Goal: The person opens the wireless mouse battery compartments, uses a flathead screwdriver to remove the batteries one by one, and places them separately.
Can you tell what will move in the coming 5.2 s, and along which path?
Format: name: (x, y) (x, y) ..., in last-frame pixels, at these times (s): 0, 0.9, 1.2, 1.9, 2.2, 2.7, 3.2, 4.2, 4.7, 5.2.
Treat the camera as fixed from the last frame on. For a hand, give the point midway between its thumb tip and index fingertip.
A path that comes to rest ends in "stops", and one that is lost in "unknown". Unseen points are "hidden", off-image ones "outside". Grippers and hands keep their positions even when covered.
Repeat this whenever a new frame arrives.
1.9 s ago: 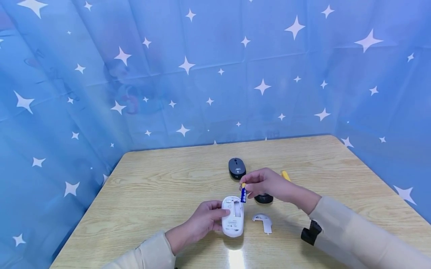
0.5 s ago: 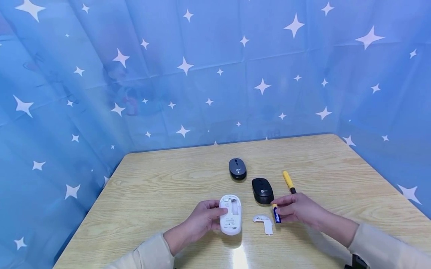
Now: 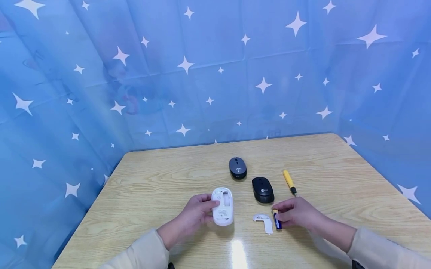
white wireless mouse: (222, 206) (173, 181) (161, 181) (153, 182) stops
left hand: (225, 201) (174, 177) (162, 177) (153, 178) (153, 178) (153, 179) (152, 179) (149, 179) (157, 170) (190, 173)
right hand: (280, 215) (279, 216) (279, 216) (279, 217) (279, 217) (279, 217) (279, 217) (282, 214) (284, 196) (281, 183)

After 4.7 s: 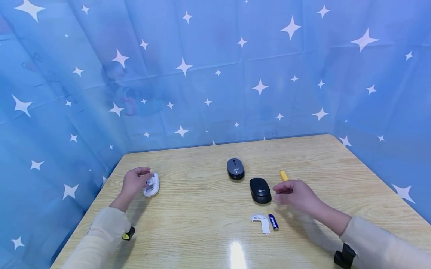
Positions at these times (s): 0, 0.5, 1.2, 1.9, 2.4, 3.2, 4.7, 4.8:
black wireless mouse: (260, 191) (260, 191) (260, 191) (260, 191) (262, 191) (262, 191) (254, 186) (252, 185)
left hand: (156, 171) (188, 173) (238, 191) (256, 195) (262, 198) (266, 197) (254, 187) (252, 187)
right hand: (280, 195) (278, 183) (273, 184) (272, 187) (271, 187) (271, 188) (264, 183) (262, 183)

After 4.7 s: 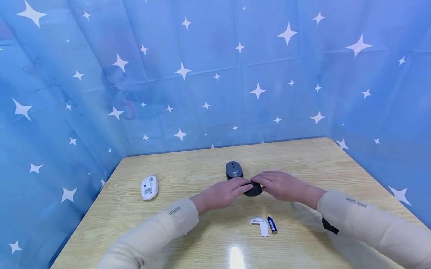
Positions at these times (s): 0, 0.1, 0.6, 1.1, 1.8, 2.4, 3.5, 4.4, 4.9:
black wireless mouse: (253, 188) (250, 187) (241, 187) (233, 195) (231, 203) (229, 209) stops
black battery cover: hidden hidden hidden (234, 186) (233, 191) (231, 195) (230, 197) (230, 196) (229, 190)
left hand: (252, 190) (251, 189) (241, 185) (230, 186) (231, 196) (230, 201) (230, 205) stops
right hand: (262, 185) (261, 185) (252, 187) (245, 192) (243, 199) (241, 204) (232, 199) (232, 197) (231, 192)

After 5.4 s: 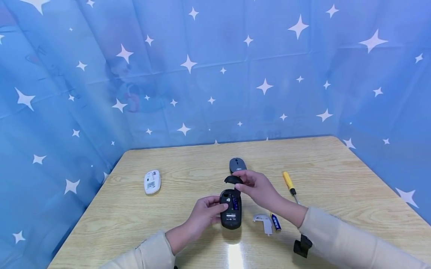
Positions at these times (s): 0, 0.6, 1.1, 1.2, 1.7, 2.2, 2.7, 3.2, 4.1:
black battery cover: (236, 181) (245, 179) (248, 187) (247, 188) (247, 193) (247, 196) stops
right hand: (240, 181) (252, 179) (252, 187) (252, 189) (252, 195) (252, 197) (252, 198) (253, 199) (256, 189)

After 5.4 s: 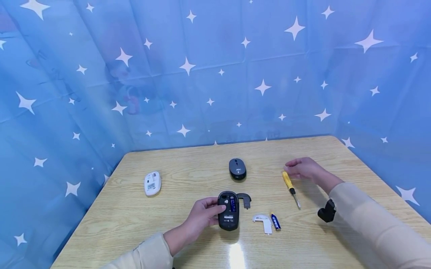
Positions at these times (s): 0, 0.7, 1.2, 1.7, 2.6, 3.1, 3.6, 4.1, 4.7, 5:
yellow-handled screwdriver: (290, 186) (290, 186) (288, 186) (288, 186) (269, 176) (253, 172) (243, 174) (240, 179) (237, 184) (235, 189)
right hand: (291, 168) (291, 175) (289, 177) (288, 177) (272, 160) (260, 155) (250, 163) (246, 172) (242, 180) (237, 189)

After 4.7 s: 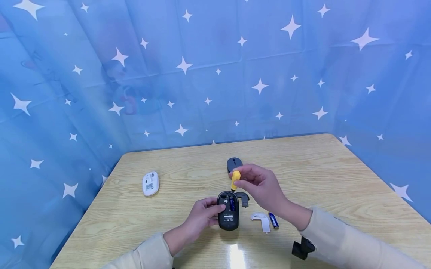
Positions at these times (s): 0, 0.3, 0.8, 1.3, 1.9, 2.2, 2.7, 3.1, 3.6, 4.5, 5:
yellow-handled screwdriver: (234, 183) (232, 188) (234, 185) (237, 177) (239, 174) (240, 175) (241, 177) (242, 180) (243, 175) (239, 174) (244, 175)
right hand: (239, 179) (235, 188) (235, 180) (240, 165) (243, 162) (245, 165) (247, 168) (247, 172) (250, 165) (243, 162) (251, 163)

